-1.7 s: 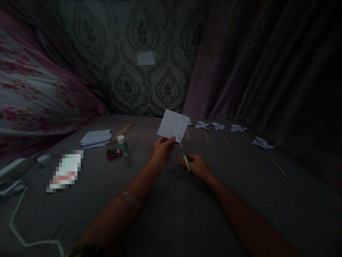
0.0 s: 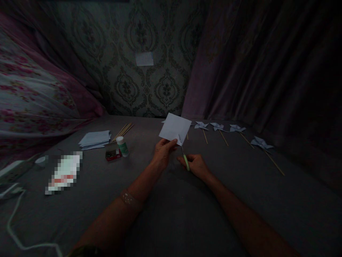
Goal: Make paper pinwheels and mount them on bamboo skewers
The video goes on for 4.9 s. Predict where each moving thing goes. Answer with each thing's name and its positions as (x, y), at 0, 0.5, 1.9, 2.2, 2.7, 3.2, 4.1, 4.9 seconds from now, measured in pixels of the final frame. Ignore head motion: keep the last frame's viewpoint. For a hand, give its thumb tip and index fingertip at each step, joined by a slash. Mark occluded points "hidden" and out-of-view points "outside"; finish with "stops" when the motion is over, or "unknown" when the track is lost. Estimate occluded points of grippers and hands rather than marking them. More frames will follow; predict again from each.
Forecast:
white paper square: (175, 128) (173, 132) (183, 146) (185, 142) (186, 139) (173, 128) stops
green-handled scissors: (184, 154) (194, 147) (203, 144) (204, 145) (206, 145) (190, 150) (184, 157) (184, 156)
left hand: (179, 140)/(175, 138) (172, 139)/(168, 138) (175, 146)/(174, 142) (176, 141)/(174, 144) (188, 151)/(186, 152) (178, 140)/(174, 142) stops
right hand: (177, 158)/(184, 166) (184, 151)/(186, 156) (192, 148)/(193, 149) (194, 146)/(196, 149) (195, 145)/(196, 148) (182, 153)/(187, 159) (177, 160)/(183, 167) (177, 160)/(184, 168)

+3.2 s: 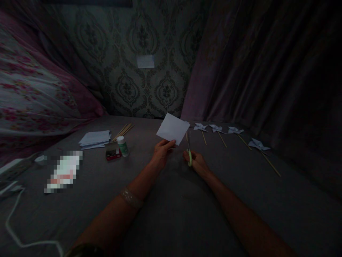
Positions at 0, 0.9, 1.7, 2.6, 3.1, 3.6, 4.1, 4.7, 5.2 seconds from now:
white paper square: (173, 128) (174, 129) (174, 129) (176, 129) (177, 130) (177, 130) (177, 130) (175, 129) (178, 135)
green-handled scissors: (189, 150) (183, 157) (184, 156) (184, 155) (185, 155) (185, 155) (185, 155) (184, 157) (202, 146)
right hand: (181, 153)/(186, 159) (176, 160)/(182, 167) (176, 160)/(183, 168) (177, 159)/(184, 166) (177, 158)/(185, 166) (177, 158)/(185, 166) (178, 158)/(185, 167) (176, 160)/(182, 167) (195, 145)/(193, 152)

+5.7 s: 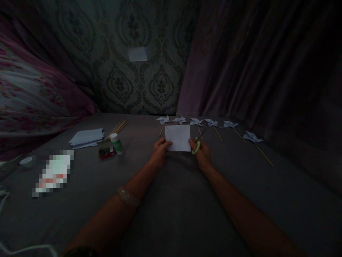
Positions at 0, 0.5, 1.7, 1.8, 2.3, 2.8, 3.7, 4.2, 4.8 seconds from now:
white paper square: (177, 138) (178, 142) (171, 126) stops
green-handled scissors: (199, 139) (195, 142) (189, 143) (185, 146) (180, 152) stops
left hand: (173, 143)/(172, 139) (173, 138)/(170, 141) (175, 138)/(171, 140) (173, 137)/(170, 138) (173, 135)/(168, 137) (175, 136)/(170, 137) stops
right hand: (190, 141)/(191, 144) (186, 145)/(188, 146) (180, 145)/(185, 153) (177, 148)/(182, 156) (173, 156)/(179, 163) (173, 156)/(179, 164) (172, 155)/(180, 163) stops

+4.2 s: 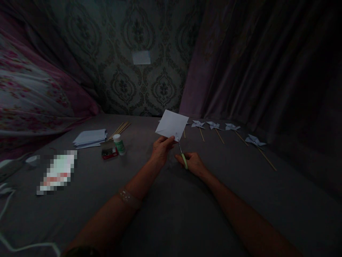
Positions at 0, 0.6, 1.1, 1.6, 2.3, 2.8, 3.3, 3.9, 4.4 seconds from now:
white paper square: (172, 125) (174, 126) (175, 126) (174, 126) (175, 126) (174, 127) (174, 127) (166, 127) (164, 131)
green-handled scissors: (182, 153) (182, 152) (183, 152) (183, 152) (183, 152) (183, 152) (182, 152) (180, 159) (174, 151)
left hand: (176, 137)/(173, 137) (178, 139)/(174, 137) (179, 139)/(174, 139) (179, 140)/(174, 138) (178, 139)/(174, 137) (177, 138)/(173, 138) (177, 138)/(171, 139) (170, 138)/(166, 139) (168, 138)/(166, 143)
right hand: (174, 156)/(181, 165) (175, 155)/(182, 164) (175, 155)/(182, 163) (175, 154)/(182, 163) (175, 154)/(183, 163) (175, 154)/(183, 163) (175, 155)/(182, 164) (174, 165)/(181, 169) (168, 160)/(173, 161)

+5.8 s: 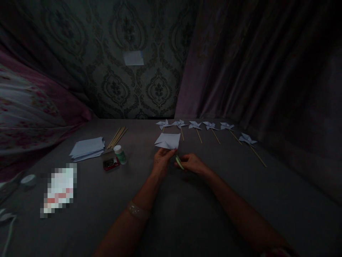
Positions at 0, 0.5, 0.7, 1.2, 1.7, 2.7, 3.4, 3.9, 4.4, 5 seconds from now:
white paper square: (168, 141) (170, 142) (169, 139) (169, 146) (178, 155) stops
green-handled scissors: (176, 157) (177, 158) (178, 159) (207, 157) (219, 160) (226, 164) stops
green and white glue stick: (120, 155) (120, 155) (120, 155) (120, 155) (120, 155) (120, 155) (120, 155) (118, 153) (119, 154) (140, 147)
left hand: (176, 151)/(170, 151) (178, 152)/(172, 152) (176, 149)/(170, 151) (172, 148)/(168, 153) (177, 158)/(173, 160) (168, 160)/(170, 155) (167, 162)/(169, 161) (124, 153)/(119, 149) (128, 155)/(115, 151) (148, 150)/(142, 149)
right hand: (173, 165)/(178, 166) (176, 166)/(175, 166) (177, 165)/(178, 165) (210, 163)/(210, 160) (224, 164)/(224, 167) (206, 161)/(203, 159) (172, 171)/(174, 161) (174, 170)/(174, 160) (174, 169)/(176, 158) (175, 166)/(175, 154)

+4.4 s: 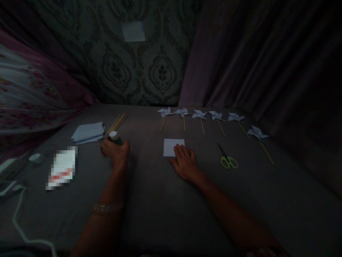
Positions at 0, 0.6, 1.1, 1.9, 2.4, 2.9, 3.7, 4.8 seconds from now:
green and white glue stick: (116, 140) (137, 135) (172, 148) (191, 139) (178, 139) stops
left hand: (125, 142)/(112, 136) (144, 138)/(138, 136) (176, 153)/(170, 150) (171, 158)/(174, 155) (170, 158)/(174, 156) (170, 157)/(174, 154) (170, 158)/(174, 155) (170, 155)/(174, 154)
right hand: (170, 159)/(174, 148) (171, 156)/(172, 144) (171, 158)/(171, 148) (187, 139)/(191, 137) (175, 141)/(179, 140) (171, 139)/(174, 138) (172, 141)/(174, 140) (169, 139)/(173, 137)

